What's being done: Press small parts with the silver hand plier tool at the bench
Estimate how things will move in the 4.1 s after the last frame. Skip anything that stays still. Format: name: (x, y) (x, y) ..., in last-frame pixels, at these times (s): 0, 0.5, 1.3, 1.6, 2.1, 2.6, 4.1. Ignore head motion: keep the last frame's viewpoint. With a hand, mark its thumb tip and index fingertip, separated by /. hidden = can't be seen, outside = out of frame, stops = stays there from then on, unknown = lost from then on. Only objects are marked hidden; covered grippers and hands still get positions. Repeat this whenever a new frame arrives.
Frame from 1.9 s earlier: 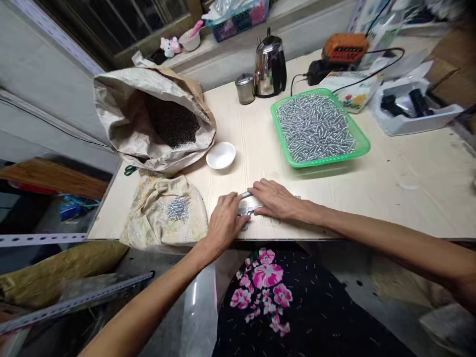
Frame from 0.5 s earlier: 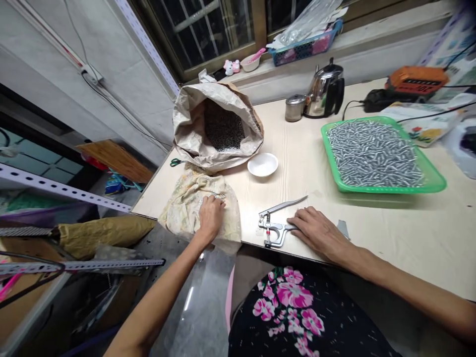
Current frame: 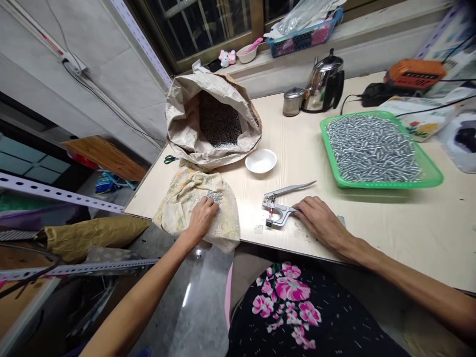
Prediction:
silver hand plier tool: (281, 206) (284, 203) (278, 189) (280, 188) (278, 189) (279, 202) (281, 206)
small silver metal part: hidden hidden (261, 209) (263, 201) (270, 197) (273, 212) (271, 215)
left hand: (216, 209)/(217, 213) (228, 208)/(230, 210) (264, 207)/(261, 211) (266, 198)/(262, 201) (271, 198)/(270, 200) (275, 213)/(273, 217) (272, 216)/(270, 223)
right hand: (295, 211)/(294, 212) (299, 208)/(296, 209) (293, 191)/(288, 191) (315, 182)/(307, 184) (303, 196)/(303, 198) (274, 165)/(271, 165) (301, 207)/(299, 213)

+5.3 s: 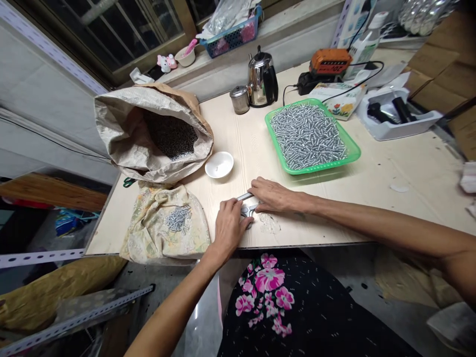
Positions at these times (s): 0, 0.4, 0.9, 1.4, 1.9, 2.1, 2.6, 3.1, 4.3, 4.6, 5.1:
silver hand plier tool: (248, 205) (256, 205) (259, 206) (246, 217) (248, 204) (250, 203) (247, 197) (241, 196) stops
small silver metal part: hidden hidden hidden hidden hidden hidden (218, 215) (230, 205) (234, 205) stops
left hand: (249, 216)/(246, 204) (258, 214)/(255, 192) (262, 208)/(257, 208) (229, 212)/(226, 204) (190, 217)/(191, 218) (188, 215)/(190, 217) (219, 216)/(221, 215) (230, 205)/(231, 206) (233, 206)/(234, 208) (232, 208)/(233, 211) (231, 210)/(232, 212)
right hand: (256, 209)/(254, 199) (264, 214)/(259, 195) (261, 207)/(265, 207) (260, 219)/(256, 209) (260, 209)/(261, 209) (260, 207)/(262, 208) (257, 199)/(259, 201) (245, 215)/(241, 217) (258, 196)/(257, 202) stops

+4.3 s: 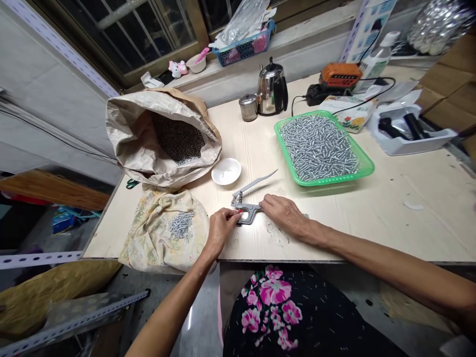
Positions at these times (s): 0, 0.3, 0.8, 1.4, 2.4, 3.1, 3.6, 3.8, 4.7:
silver hand plier tool: (249, 204) (252, 204) (251, 205) (255, 205) (255, 211) (261, 210) (261, 214) (261, 215) (271, 213)
small silver metal part: (241, 213) (241, 216) (240, 217) (239, 219) (241, 226) (242, 228) (243, 229) (243, 230) hidden
left hand: (239, 215)/(240, 217) (239, 217)/(239, 220) (237, 218)/(239, 221) (237, 219)/(239, 222) (246, 226)/(239, 232) (249, 228)/(240, 234) (247, 229)/(240, 236) (247, 229)/(241, 236) (262, 220)/(257, 196)
right hand: (266, 206)/(265, 211) (266, 207)/(265, 212) (265, 208)/(263, 212) (266, 207)/(264, 212) (260, 210)/(262, 211) (263, 210)/(264, 214) (263, 219)/(252, 192) (265, 220)/(255, 196) (269, 220)/(265, 201)

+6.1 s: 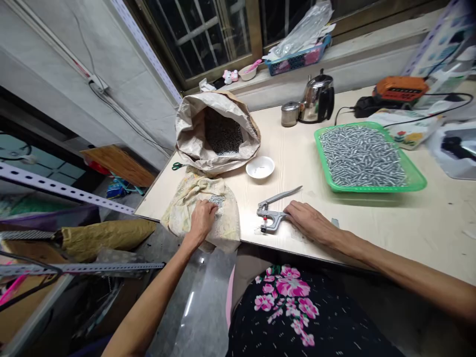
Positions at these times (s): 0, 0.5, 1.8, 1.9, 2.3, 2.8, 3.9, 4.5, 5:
silver hand plier tool: (274, 212) (282, 205) (299, 194) (299, 194) (299, 194) (288, 204) (285, 204) stops
small silver metal part: hidden hidden hidden hidden (260, 212) (273, 217) (269, 218) (270, 218) (270, 223)
left hand: (216, 207)/(217, 209) (219, 215)/(218, 220) (245, 223)/(252, 224) (246, 221)/(252, 222) (262, 212)/(261, 213) (275, 215)/(271, 219) (275, 217)/(267, 222) (274, 219)/(268, 224) (277, 223)/(267, 228)
right hand: (287, 215)/(287, 219) (293, 214)/(294, 218) (260, 213)/(260, 216) (258, 200)/(257, 203) (281, 187)/(280, 187) (304, 214)/(303, 220) (296, 212)/(296, 216) (299, 213)/(298, 219) (289, 218)/(292, 213)

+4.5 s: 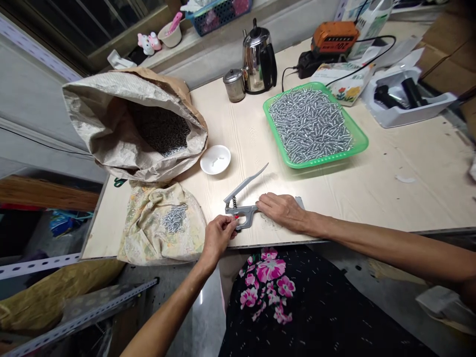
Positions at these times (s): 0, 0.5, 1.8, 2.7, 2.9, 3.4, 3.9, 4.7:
silver hand plier tool: (245, 207) (246, 209) (255, 205) (252, 207) (240, 213) (242, 203) (238, 215) (239, 211)
left hand: (240, 220)/(237, 225) (245, 223)/(237, 230) (255, 212)/(250, 190) (255, 211)/(253, 197) (228, 204)/(226, 194) (194, 224)/(198, 223) (184, 214)/(188, 215) (220, 224)/(224, 221)
right hand: (264, 204)/(264, 210) (256, 212)/(258, 205) (264, 211)/(257, 193) (261, 209)/(258, 199) (254, 219)/(248, 206) (228, 226)/(232, 229) (208, 167)/(205, 167) (251, 216)/(254, 217)

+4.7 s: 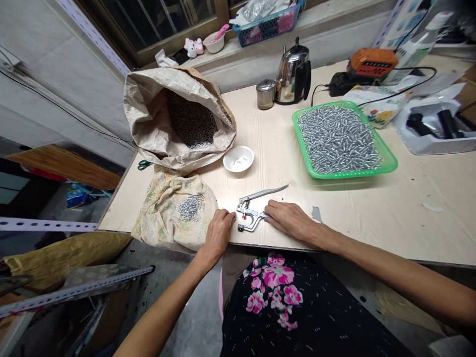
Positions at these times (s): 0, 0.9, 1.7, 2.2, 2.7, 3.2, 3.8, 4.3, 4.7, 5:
silver hand plier tool: (254, 210) (254, 211) (252, 215) (252, 215) (254, 214) (266, 213) (267, 215) (253, 219) (256, 211) (264, 204)
small silver metal part: (234, 214) (244, 221) (243, 227) (243, 228) hidden hidden hidden hidden hidden hidden
left hand: (234, 218)/(238, 217) (249, 220)/(243, 223) (249, 229)/(241, 229) (246, 228)/(242, 231) (250, 223)/(246, 214) (267, 221)/(268, 203) (269, 221)/(265, 218) (207, 203)/(210, 202) (199, 206)/(199, 209) (202, 206)/(203, 208)
right hand: (266, 216)/(269, 218) (270, 215)/(269, 219) (268, 217)/(267, 221) (266, 223)/(261, 192) (263, 218)/(258, 199) (275, 219)/(276, 208) (274, 215)/(276, 220) (269, 221)/(269, 223) (274, 214)/(274, 216) (279, 209)/(279, 209)

